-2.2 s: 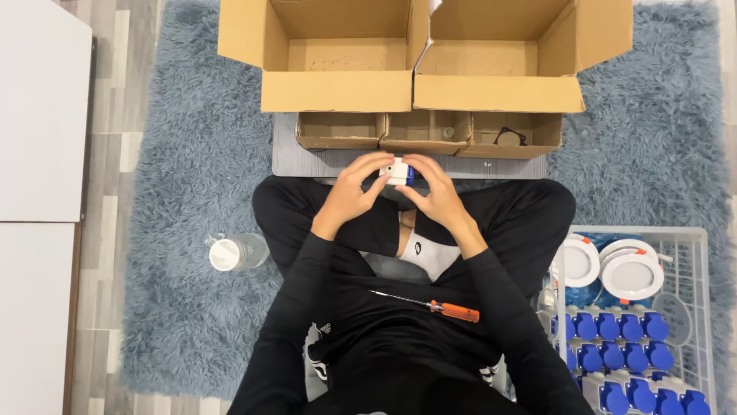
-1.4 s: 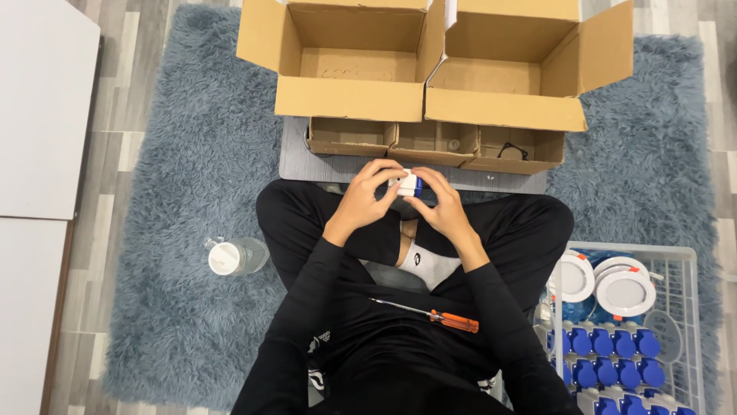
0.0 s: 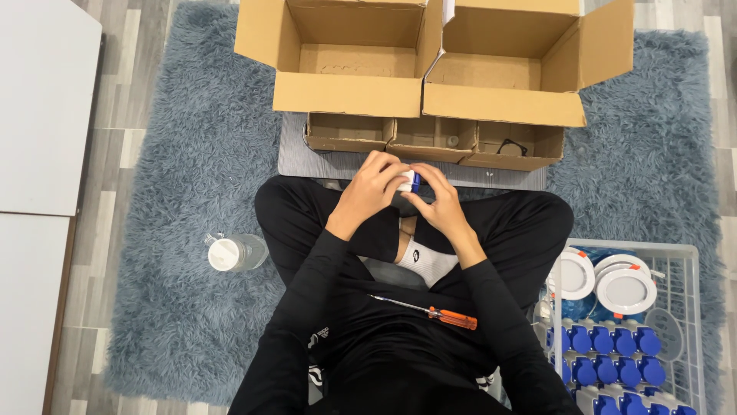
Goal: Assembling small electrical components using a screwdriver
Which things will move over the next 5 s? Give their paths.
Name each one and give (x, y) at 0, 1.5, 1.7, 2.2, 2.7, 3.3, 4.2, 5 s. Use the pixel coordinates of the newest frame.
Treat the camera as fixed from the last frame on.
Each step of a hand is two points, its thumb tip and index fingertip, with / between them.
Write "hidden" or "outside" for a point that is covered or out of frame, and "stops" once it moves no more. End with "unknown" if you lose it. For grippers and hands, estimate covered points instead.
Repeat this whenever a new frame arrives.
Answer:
orange-handled screwdriver: (433, 312) (433, 312) (433, 312) (433, 312) (433, 312) (467, 267) (481, 211) (478, 207)
left hand: (405, 176)/(409, 168) (414, 196)/(416, 173) (405, 188)/(405, 173) (406, 187)/(404, 172) (407, 190)/(405, 171) (409, 191)/(408, 173) (407, 193)/(407, 173) (403, 192)/(404, 172)
right hand: (403, 192)/(412, 168) (406, 191)/(413, 165) (421, 196)/(431, 172) (425, 192)/(432, 177) (457, 299)/(457, 293) (485, 282)/(482, 271) (509, 213)/(504, 205) (494, 215)/(495, 197)

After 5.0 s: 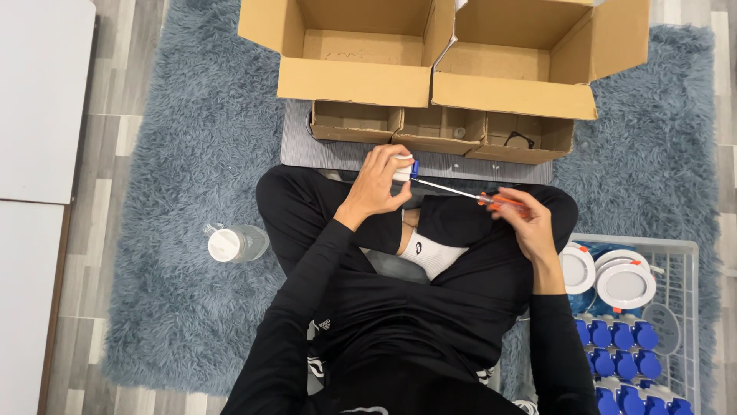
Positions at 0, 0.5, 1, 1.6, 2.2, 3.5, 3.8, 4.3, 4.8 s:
right hand: (499, 206)/(500, 189) (497, 203)/(496, 192) (511, 192)/(498, 189) (508, 192)/(502, 187) (506, 202)/(513, 185) (512, 191)/(504, 189) (504, 202)/(509, 186) (507, 202)/(515, 188) (516, 202)/(518, 194)

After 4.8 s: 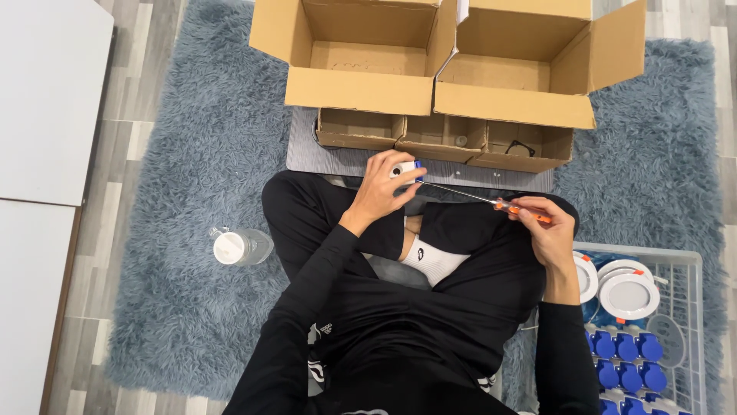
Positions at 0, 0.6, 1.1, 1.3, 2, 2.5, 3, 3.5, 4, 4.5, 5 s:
left hand: (419, 182)/(425, 169) (383, 133)/(381, 134) (418, 185)/(418, 152) (413, 187)/(425, 164) (422, 188)/(420, 182) (421, 186)/(422, 176) stops
right hand: (520, 209)/(521, 201) (523, 211)/(524, 202) (535, 205)/(534, 194) (538, 204)/(535, 195) (524, 206)/(521, 198) (521, 203)/(510, 202) (520, 200)/(501, 203) (506, 210)/(502, 201) (515, 204)/(501, 202) (513, 210)/(511, 197) (515, 214)/(518, 202)

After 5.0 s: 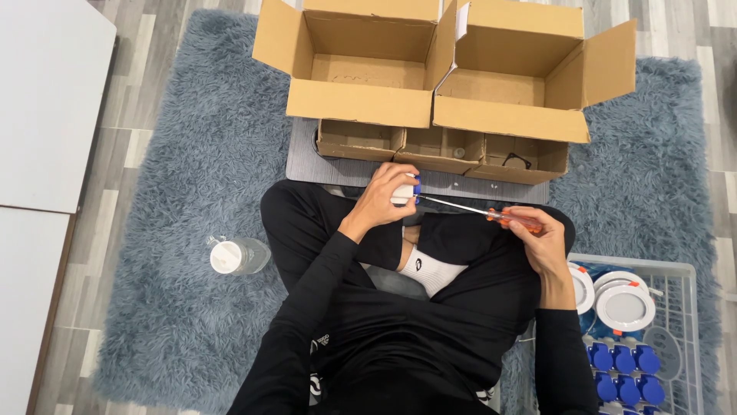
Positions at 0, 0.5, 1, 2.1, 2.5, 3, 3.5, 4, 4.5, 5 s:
left hand: (415, 200)/(417, 185) (417, 189)/(425, 181) (382, 150)/(378, 150) (421, 198)/(422, 185) (419, 196)/(421, 185) (417, 196)/(420, 189) stops
right hand: (510, 223)/(513, 212) (516, 222)/(517, 212) (523, 222)/(522, 212) (530, 213)/(523, 208) (525, 213)/(518, 207) (510, 221)/(511, 210) (509, 218)/(510, 205) stops

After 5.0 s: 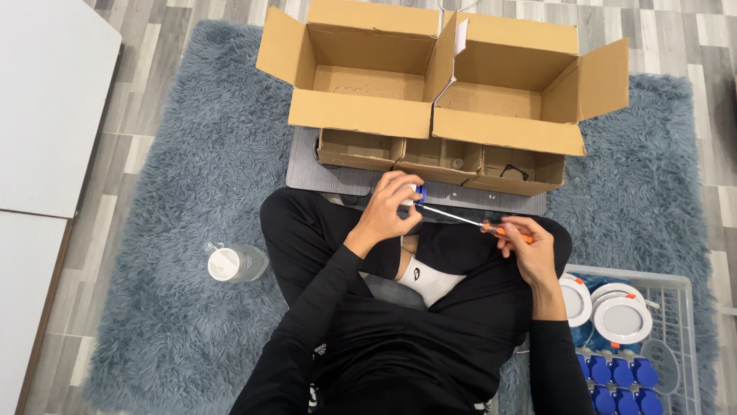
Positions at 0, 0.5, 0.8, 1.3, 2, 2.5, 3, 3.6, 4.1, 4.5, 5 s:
orange-handled screwdriver: (485, 226) (487, 225) (488, 225) (496, 227) (502, 225) (495, 221) (491, 226) (488, 230) stops
left hand: (413, 208)/(419, 200) (414, 207)/(418, 199) (415, 206)/(418, 199) (419, 204)/(418, 197) (380, 157)/(376, 153) (415, 210)/(419, 180) (413, 214)/(419, 199) (415, 210)/(417, 203) stops
right hand: (507, 225)/(504, 217) (511, 227)/(508, 219) (509, 232)/(510, 225) (519, 233)/(518, 226) (526, 233)/(521, 223) (525, 230)/(519, 218) (524, 230)/(516, 221) (519, 231)/(512, 225) (518, 230)/(509, 224) (505, 240)/(507, 228) (508, 232)/(505, 222)

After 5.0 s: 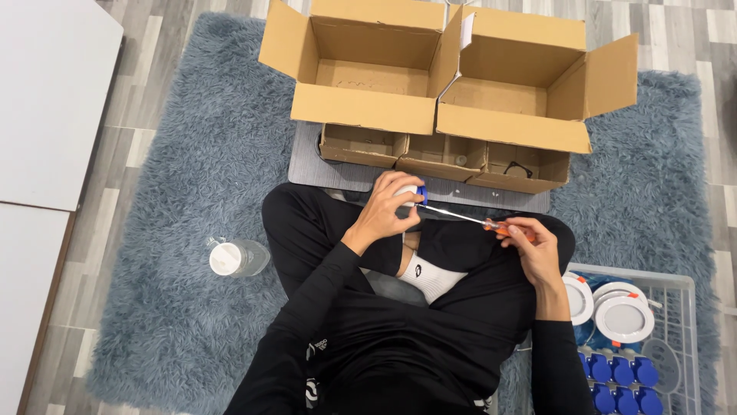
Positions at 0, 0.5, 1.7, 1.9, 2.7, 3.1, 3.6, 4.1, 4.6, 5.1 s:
orange-handled screwdriver: (488, 224) (497, 227) (406, 326) (406, 325) (420, 327) (420, 327) (421, 325) (459, 276) (457, 254) (458, 254)
white socket housing: (409, 195) (407, 196) (408, 186) (410, 186) (413, 184) (415, 181) (405, 178) stops
blue socket cover with black insert: (423, 195) (420, 198) (421, 187) (419, 190) (404, 183) (403, 182) (394, 186) (369, 199) (376, 202) (379, 206)
left hand: (416, 208)/(421, 201) (423, 203)/(424, 191) (405, 210)/(427, 183) (405, 208)/(424, 187) (407, 201)/(416, 178) (407, 198)/(412, 179) (392, 187)/(389, 173) (349, 188)/(370, 183) (388, 197)/(391, 191) (398, 201)/(396, 199)
right hand: (511, 228)/(509, 219) (522, 235)/(521, 227) (425, 335)/(409, 321) (427, 337)/(413, 323) (421, 334)/(418, 326) (413, 327)/(407, 317) (426, 337)/(426, 331) (470, 297)/(459, 266) (460, 266)/(460, 248) (461, 265)/(463, 250)

